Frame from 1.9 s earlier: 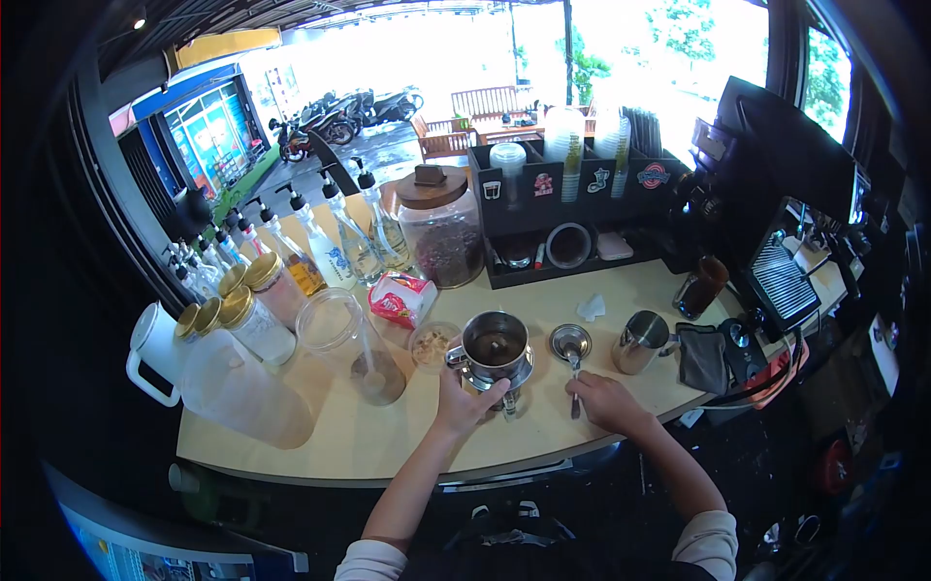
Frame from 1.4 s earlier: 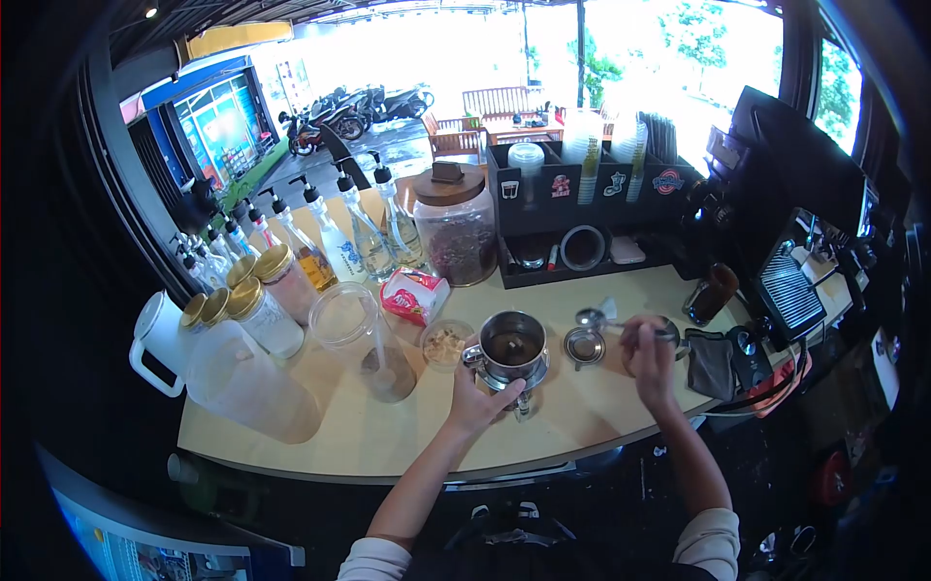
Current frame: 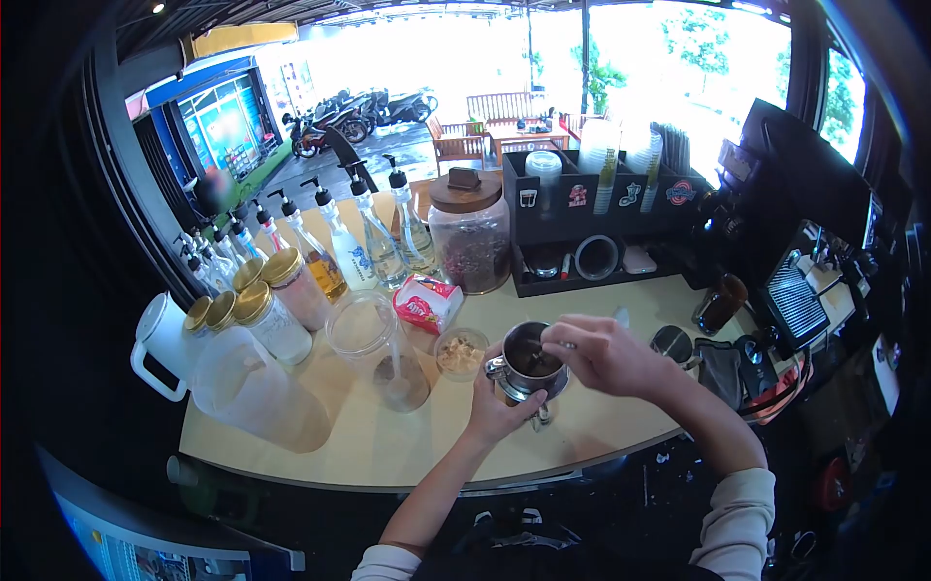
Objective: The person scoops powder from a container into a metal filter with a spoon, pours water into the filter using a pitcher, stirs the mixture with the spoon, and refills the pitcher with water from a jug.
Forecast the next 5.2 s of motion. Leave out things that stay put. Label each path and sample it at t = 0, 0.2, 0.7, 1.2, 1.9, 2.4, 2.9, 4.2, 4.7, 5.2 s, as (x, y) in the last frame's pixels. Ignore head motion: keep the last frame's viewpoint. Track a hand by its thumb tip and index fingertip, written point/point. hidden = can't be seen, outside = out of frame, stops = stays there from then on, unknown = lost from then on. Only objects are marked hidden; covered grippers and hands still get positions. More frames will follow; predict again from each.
metal spoon: (553, 346) (552, 343) (553, 351) (554, 350) (558, 342) (567, 330) stops
right hand: (556, 353)/(552, 344) (554, 354)/(550, 344) (556, 357)/(551, 347) (552, 358)/(551, 350) (557, 344)/(557, 342) (564, 338)/(560, 331) stops

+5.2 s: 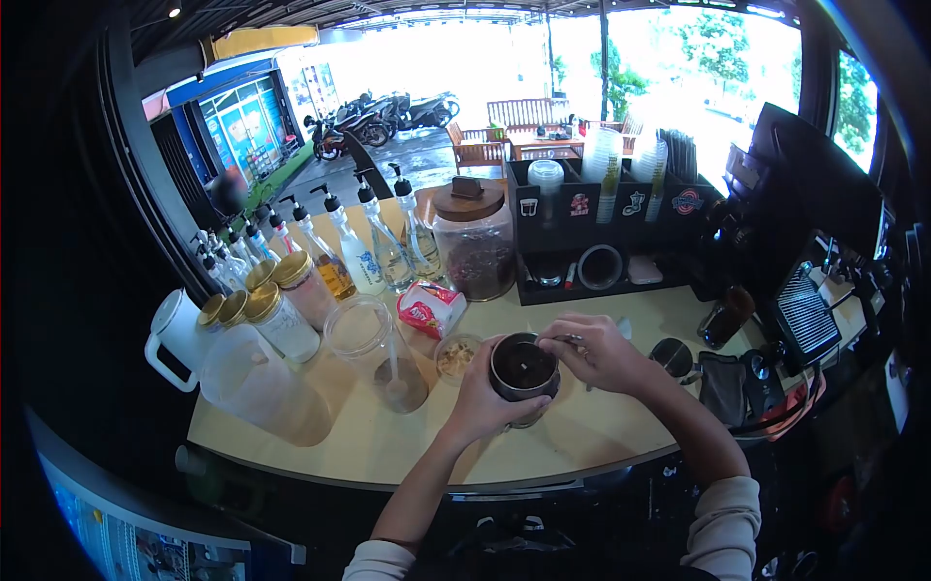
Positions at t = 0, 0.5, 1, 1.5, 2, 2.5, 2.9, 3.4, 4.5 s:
metal spoon: (551, 343) (538, 362) (541, 366) (548, 347) (545, 350) (546, 352) (542, 362) (543, 355) (544, 350)
left hand: (547, 401)/(517, 340) (548, 400)/(517, 342) (547, 399)/(517, 343) (547, 401)/(517, 342) (547, 402)/(517, 343) (548, 399)/(518, 342) (547, 400)/(517, 342) (528, 413)/(513, 338) (523, 412)/(507, 329)
right hand: (547, 346)/(547, 343) (543, 363)/(540, 352) (542, 373)/(541, 361) (549, 352)/(546, 346) (547, 356)/(545, 348) (550, 358)/(548, 350) (545, 370)/(542, 356) (548, 353)/(546, 347) (546, 353)/(540, 350)

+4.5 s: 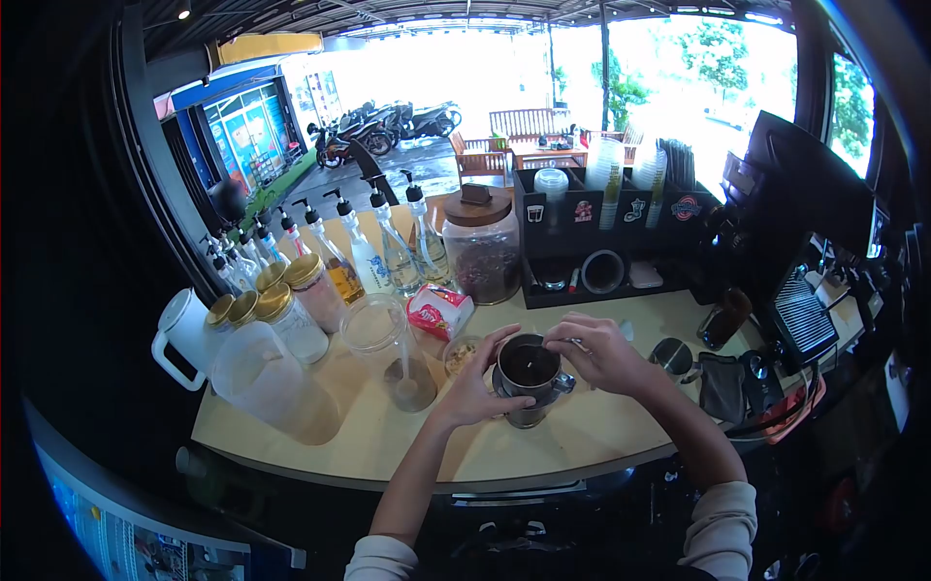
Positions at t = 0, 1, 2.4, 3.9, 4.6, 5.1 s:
metal spoon: (553, 344) (548, 351) (550, 343) (571, 342) (547, 373) (548, 371)
right hand: (555, 347)/(550, 344) (549, 354)/(547, 349) (548, 348)/(543, 345) (592, 340)/(588, 335) (554, 374)/(549, 364) (556, 369)/(549, 364)

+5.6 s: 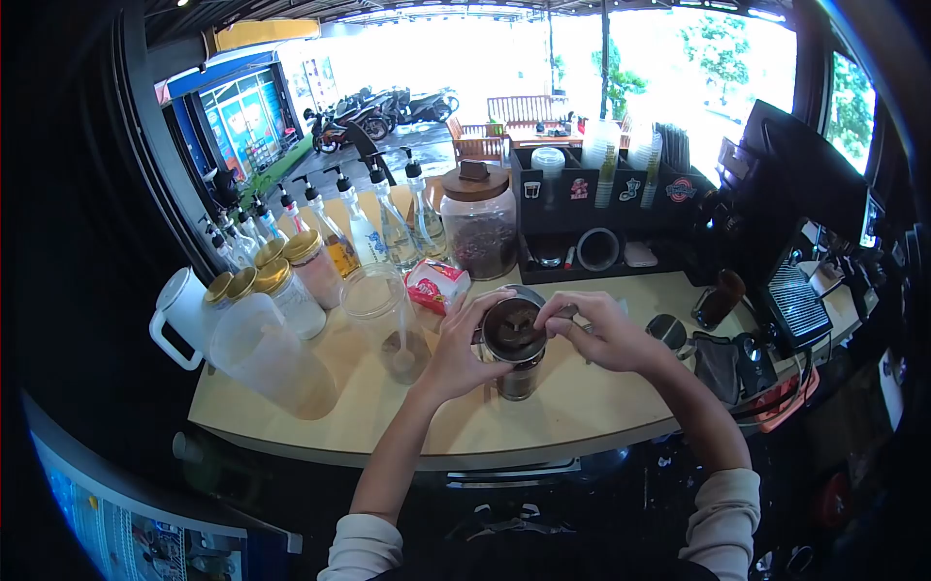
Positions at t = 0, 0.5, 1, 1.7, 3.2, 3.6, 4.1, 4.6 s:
metal spoon: (543, 322) (543, 317) (538, 320) (627, 339) (607, 369) stops
small steel pitcher: (665, 336) (665, 336) (665, 336) (665, 336) (656, 340) (623, 307) (564, 273) (544, 265)
left hand: (513, 364)/(509, 293) (511, 364)/(512, 293) (510, 360)/(506, 294) (531, 338)/(498, 282) (531, 350)/(496, 296) stops
right hand: (550, 323)/(544, 321) (546, 315)/(542, 311) (542, 315)/(538, 314) (640, 342)/(637, 340) (685, 334)/(681, 345) (657, 290)/(661, 298) (591, 252)/(606, 256) (571, 244)/(586, 245)

